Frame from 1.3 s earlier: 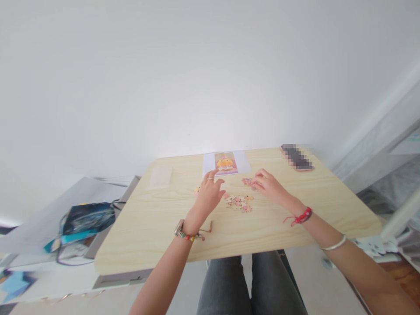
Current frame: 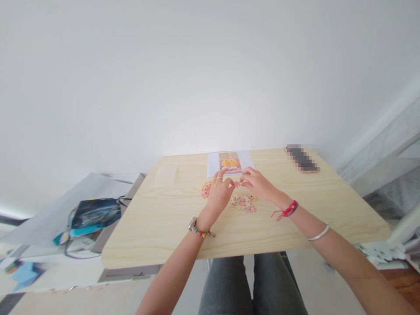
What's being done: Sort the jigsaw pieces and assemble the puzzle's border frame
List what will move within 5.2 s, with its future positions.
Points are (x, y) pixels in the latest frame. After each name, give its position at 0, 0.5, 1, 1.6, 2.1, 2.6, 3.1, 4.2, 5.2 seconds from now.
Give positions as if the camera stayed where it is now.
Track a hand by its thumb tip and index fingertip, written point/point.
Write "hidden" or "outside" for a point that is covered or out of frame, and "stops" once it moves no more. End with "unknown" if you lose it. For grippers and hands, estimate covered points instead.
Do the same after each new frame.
small jigsaw piece: (237, 183) (257, 180) (255, 183) hidden hidden hidden hidden hidden hidden
small jigsaw piece: hidden hidden hidden hidden (234, 191) (237, 184) (252, 186) hidden hidden
left hand: (234, 185)/(234, 186) (250, 179)/(251, 182) (249, 184)/(250, 186) (225, 194)/(226, 193) (227, 194)/(230, 193) (233, 185)/(234, 185) (246, 189)/(247, 189) (224, 198)/(226, 195) (241, 192)/(242, 193)
right hand: (241, 183)/(240, 184) (259, 180)/(259, 183) (258, 184)/(258, 188) (242, 194)/(240, 194) (236, 189)/(236, 193) (239, 182)/(237, 185) (253, 189)/(248, 184) (244, 198)/(245, 199) (247, 192)/(245, 196)

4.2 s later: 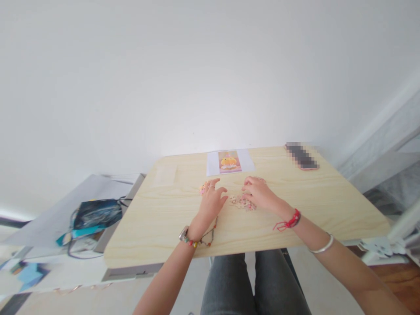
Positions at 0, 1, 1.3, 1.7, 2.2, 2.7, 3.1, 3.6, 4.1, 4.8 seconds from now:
small jigsaw piece: hidden (244, 191) (245, 189) (246, 189) (259, 184) hidden hidden hidden hidden hidden
small jigsaw piece: hidden hidden hidden hidden hidden hidden hidden hidden (243, 191) (212, 188)
left hand: (224, 197)/(226, 193) (240, 190)/(242, 192) (238, 189)/(239, 190) (240, 188)/(240, 189) (254, 184)/(254, 184) (238, 185)/(240, 184) (229, 194)/(231, 192) (233, 192)/(237, 191) (239, 192)/(240, 192) (207, 191)/(210, 193)
right hand: (244, 196)/(245, 197) (247, 190)/(245, 194) (248, 191)/(243, 187) (251, 189)/(248, 190) (263, 186)/(262, 187) (260, 186)/(260, 190) (251, 197)/(250, 199) (245, 196)/(247, 196) (246, 193)/(244, 190) (216, 189)/(215, 192)

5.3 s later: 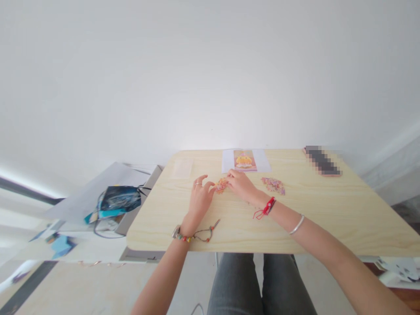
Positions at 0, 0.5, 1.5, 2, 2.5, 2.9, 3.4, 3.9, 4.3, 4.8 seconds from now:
small jigsaw piece: hidden hidden hidden hidden hidden (254, 196) (258, 193) (274, 189) (282, 189) hidden
left hand: (213, 188)/(214, 186) (237, 197)/(242, 194) (238, 193)/(241, 191) (248, 186)/(249, 188) (248, 195)/(251, 194) (251, 198)/(253, 197) (256, 193)/(256, 195) (271, 189)/(271, 190) (272, 190)/(276, 186) (251, 192)/(255, 189)
right hand: (228, 182)/(228, 187) (249, 200)/(251, 199) (249, 189)/(249, 194) (257, 186)/(255, 190) (262, 202)/(259, 200) (257, 194)/(257, 198) (262, 191)/(260, 194) (278, 193)/(274, 191) (284, 191)/(282, 191) (275, 199)/(272, 200)

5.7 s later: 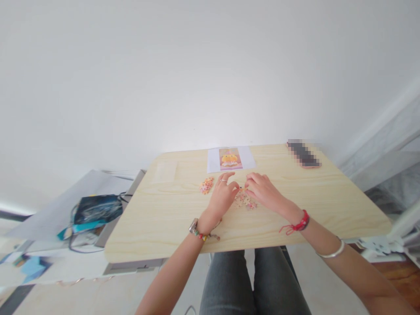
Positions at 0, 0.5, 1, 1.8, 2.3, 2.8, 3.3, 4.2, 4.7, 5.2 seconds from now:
small jigsaw piece: (241, 189) (201, 187) hidden hidden hidden hidden hidden hidden hidden hidden
small jigsaw piece: hidden hidden hidden (238, 191) (237, 189) (244, 192) (243, 191) (202, 187) hidden hidden
left hand: (236, 189)/(238, 190) (196, 188)/(198, 188) (201, 186)/(203, 184) (236, 194)/(235, 195) (232, 190)/(232, 189) (239, 194)/(239, 195) (238, 194)/(239, 195) (199, 186)/(201, 185) (226, 194)/(230, 193) (230, 187)/(231, 188)
right hand: (245, 190)/(245, 189) (201, 185)/(204, 185) (235, 187)/(234, 190) (242, 190)/(241, 191) (241, 188)/(240, 190) (250, 194)/(247, 196) (249, 192)/(246, 194) (219, 180)/(220, 184) (235, 192)/(237, 195) (239, 183)/(237, 187)

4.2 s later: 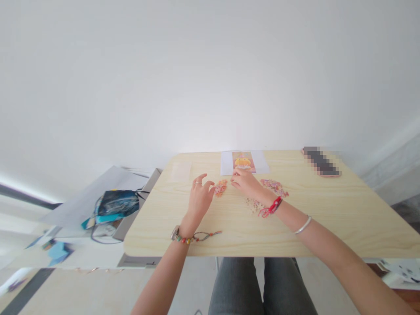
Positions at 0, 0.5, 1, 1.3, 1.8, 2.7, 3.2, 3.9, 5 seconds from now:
small jigsaw piece: hidden (245, 195) (248, 190) (247, 190) (222, 184) hidden hidden hidden hidden
small jigsaw piece: hidden hidden hidden hidden hidden hidden hidden (244, 195) (285, 190)
left hand: (213, 187)/(215, 186) (239, 197)/(243, 196) (244, 191)/(245, 192) (240, 192)/(241, 193) (217, 186)/(219, 186) (237, 204)/(240, 201) (241, 201)/(241, 201) (237, 198)/(240, 200) (259, 193)/(264, 187)
right hand: (233, 182)/(234, 186) (249, 195)/(250, 199) (253, 187)/(251, 191) (254, 191)/(251, 194) (228, 184)/(227, 187) (250, 203)/(248, 202) (249, 197)/(247, 199) (247, 197)/(246, 199) (287, 189)/(284, 190)

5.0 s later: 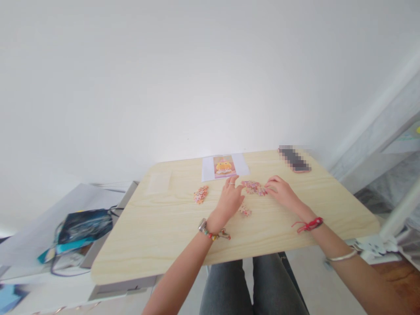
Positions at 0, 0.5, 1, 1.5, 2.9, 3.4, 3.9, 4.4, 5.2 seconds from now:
small jigsaw piece: hidden hidden (237, 202) (238, 197) (203, 192) hidden hidden hidden hidden
left hand: (241, 195)/(245, 189) (229, 204)/(231, 201) (235, 202)/(235, 202) (236, 199)/(236, 198) (200, 193)/(199, 193) (205, 203)/(207, 199) (232, 204)/(234, 200) (235, 201)/(237, 199) (235, 198)/(235, 194)
right hand: (266, 188)/(264, 189) (240, 201)/(240, 203) (238, 202)/(239, 202) (241, 198)/(240, 197) (203, 191)/(206, 192) (237, 194)/(236, 196) (243, 202)/(241, 202) (240, 198)/(241, 202) (241, 191)/(238, 196)

